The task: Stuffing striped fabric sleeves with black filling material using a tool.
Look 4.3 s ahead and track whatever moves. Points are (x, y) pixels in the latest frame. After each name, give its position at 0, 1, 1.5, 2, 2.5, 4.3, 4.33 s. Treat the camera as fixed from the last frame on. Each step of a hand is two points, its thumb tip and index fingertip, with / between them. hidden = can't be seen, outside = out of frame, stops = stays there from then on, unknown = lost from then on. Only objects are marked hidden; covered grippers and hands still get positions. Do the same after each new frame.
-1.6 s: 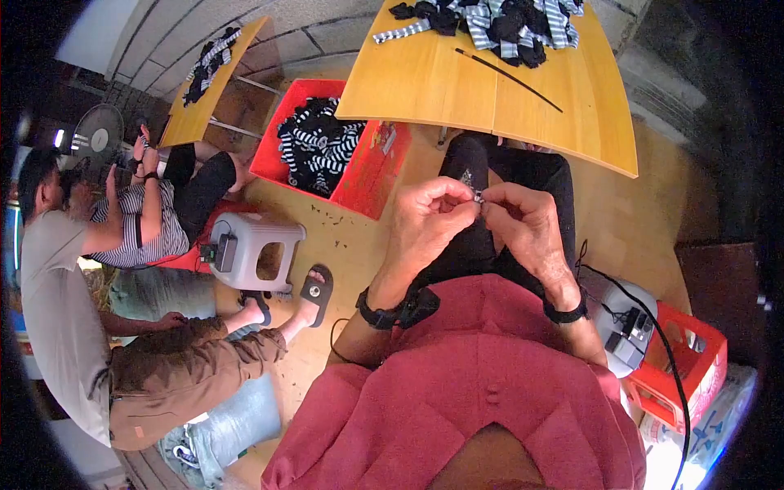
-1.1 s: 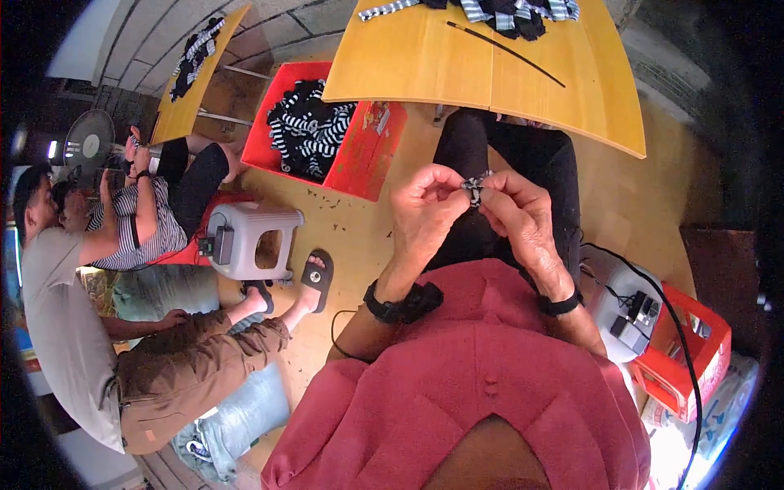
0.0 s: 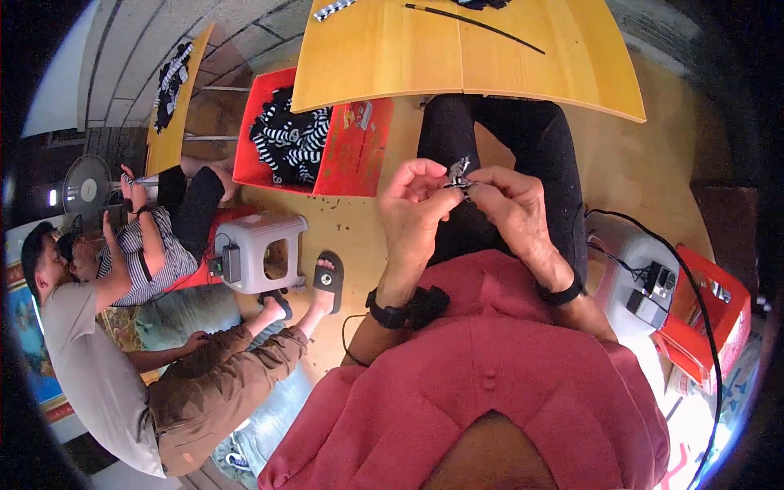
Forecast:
black-and-white striped fabric sleeve with black end: (458, 176) (467, 188) (469, 188) (470, 176) (476, 201) (477, 196) (477, 194)
left hand: (460, 191)/(443, 171) (460, 200)/(448, 180) (464, 186)/(454, 180) (472, 202)/(458, 182) (465, 195)/(459, 183) (472, 225)/(454, 192) (471, 222)/(453, 190)
right hand: (480, 187)/(471, 182) (475, 193)/(477, 190) (483, 205)/(486, 199) (488, 191)/(490, 184) (489, 203)/(499, 194) (497, 203)/(491, 186) (498, 203)/(492, 188)

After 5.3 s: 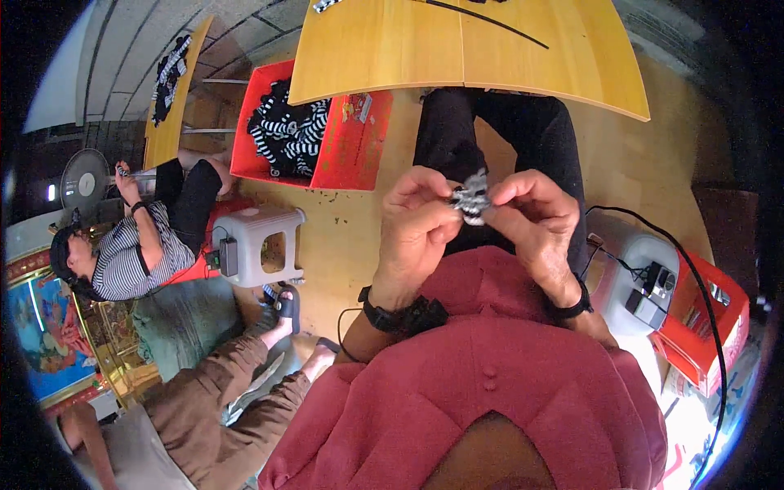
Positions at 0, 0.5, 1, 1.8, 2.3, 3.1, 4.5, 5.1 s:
black-and-white striped fabric sleeve with black end: (470, 197) (476, 212) (475, 203) (468, 216) (468, 213) (461, 214) (473, 223) (464, 217)
left hand: (451, 206)/(443, 190) (463, 208)/(461, 180) (465, 208)/(467, 190) (458, 217)/(454, 196) (448, 205)/(442, 187) (447, 211)/(436, 191) (458, 226)/(449, 198) (442, 217)/(435, 201)
right hand: (489, 207)/(497, 199) (500, 212)/(500, 181) (494, 213)/(494, 190) (492, 212)/(502, 175) (490, 215)/(507, 187) (482, 226)/(486, 183) (493, 201)/(507, 162) (486, 220)/(488, 178)

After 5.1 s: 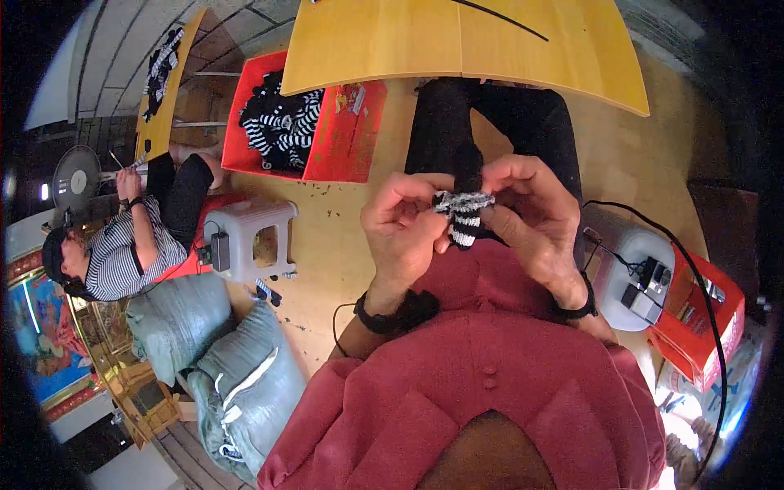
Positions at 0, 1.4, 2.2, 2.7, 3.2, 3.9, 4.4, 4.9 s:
black-and-white striped fabric sleeve with black end: (463, 208) (468, 212) (473, 214) (456, 205) (459, 178) (440, 141) (449, 156) (436, 158)
left hand: (440, 209)/(433, 192) (458, 194)/(451, 181) (451, 201)/(448, 183) (437, 177)/(442, 171) (443, 179)/(454, 149) (424, 140)/(455, 129) (442, 145)/(460, 143) (419, 127)/(454, 138)
right hand: (485, 212)/(489, 169) (502, 197)/(497, 187) (496, 193)/(492, 183) (493, 197)/(490, 183) (494, 178)/(492, 167) (482, 218)/(477, 178) (478, 181)/(485, 161) (468, 220)/(466, 179)

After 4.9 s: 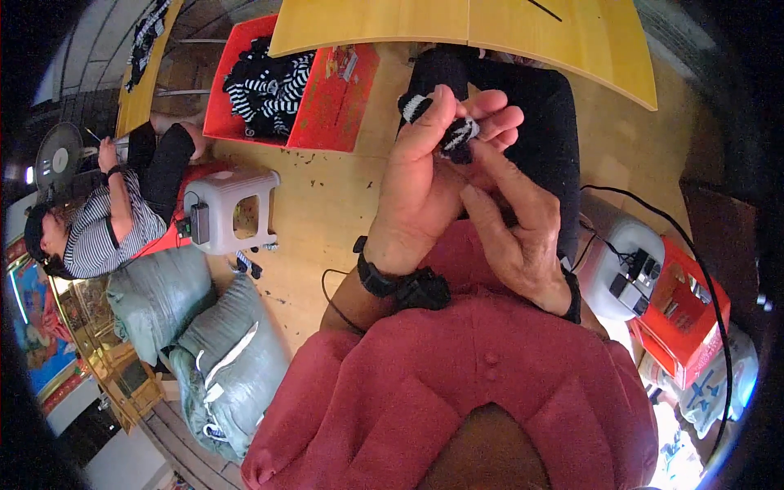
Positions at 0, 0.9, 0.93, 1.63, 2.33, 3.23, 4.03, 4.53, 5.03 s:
black-and-white striped fabric sleeve with black end: (442, 124) (465, 130) (459, 132) (447, 159) (452, 193) (438, 187) (305, 94) (273, 113) (238, 138)
thin black rod tool: (533, 4) (533, 4) (533, 4) (533, 4) (533, 4) (533, 4) (533, 4) outside (345, 158)
left hand: (427, 89)/(465, 104) (431, 118)/(490, 86) (392, 109)/(469, 69) (533, 190)/(521, 214) (445, 211)/(496, 209) (451, 173)/(466, 206) (254, 61)/(278, 83) (236, 95)/(252, 102) (198, 114)/(218, 129)
right hand: (472, 195)/(474, 149) (488, 253)/(462, 157) (469, 258)/(457, 156) (558, 312)/(466, 323) (552, 348)/(436, 339) (542, 320)/(452, 322) (491, 11)/outside (523, 22)/(525, 22) (475, 176)/(465, 161)

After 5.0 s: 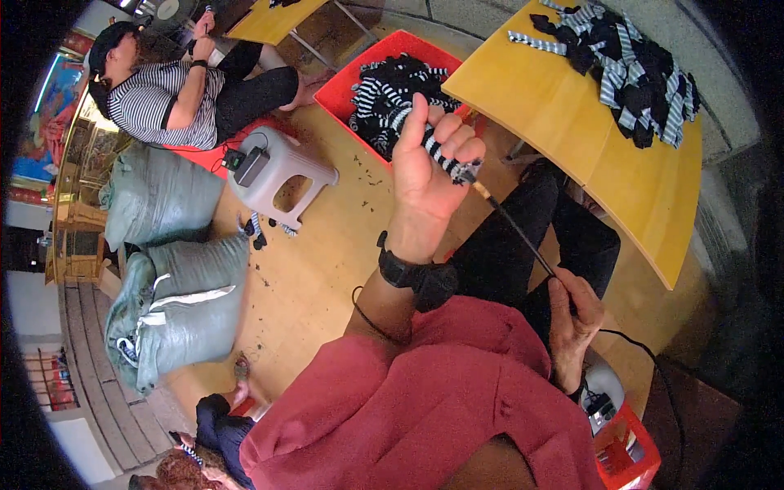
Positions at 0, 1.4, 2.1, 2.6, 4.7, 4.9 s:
black-and-white striped fabric sleeve with black end: (434, 146) (530, 250) (527, 259) (520, 220) (562, 225) (571, 232)
thin black rod tool: (514, 227) (559, 304) hidden hidden hidden hidden
left hand: (413, 98)/(425, 125) (463, 113)/(488, 170) (450, 170)/(515, 220) (461, 159)/(535, 191) (525, 169)/(527, 155) (550, 197)/(535, 183)
right hand: (558, 283)/(559, 270) (558, 307)/(558, 297) (546, 321)/(544, 311) (548, 312)/(538, 307) (556, 309)/(547, 304) (555, 310)/(548, 307)

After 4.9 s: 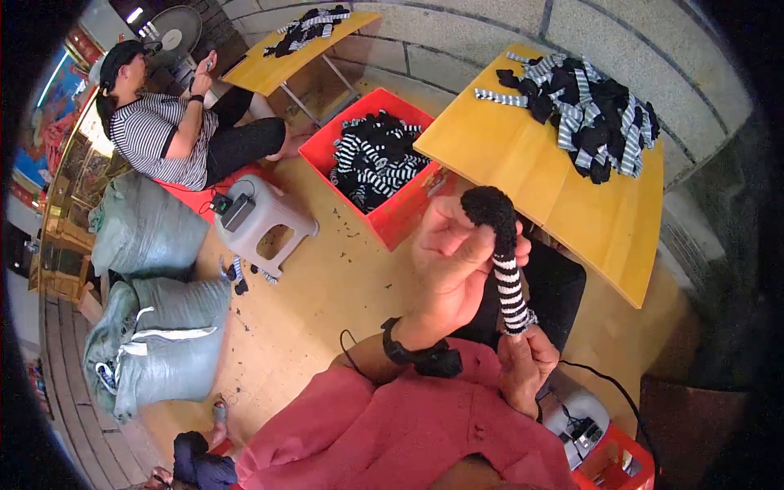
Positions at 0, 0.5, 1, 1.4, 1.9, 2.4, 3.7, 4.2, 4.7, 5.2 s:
black-and-white striped fabric sleeve with black end: (505, 257) (516, 260) (526, 266) (508, 248) (511, 258) (482, 258) (491, 245) (497, 247) (506, 248) (510, 248)
left hand: (484, 231)/(474, 223) (501, 223)/(511, 197) (518, 243)/(536, 236) (468, 195)/(487, 183) (487, 238)/(497, 216) (455, 189)/(498, 205) (471, 198)/(487, 187) (458, 199)/(489, 186) (494, 215)/(505, 200) (489, 208)/(522, 199)

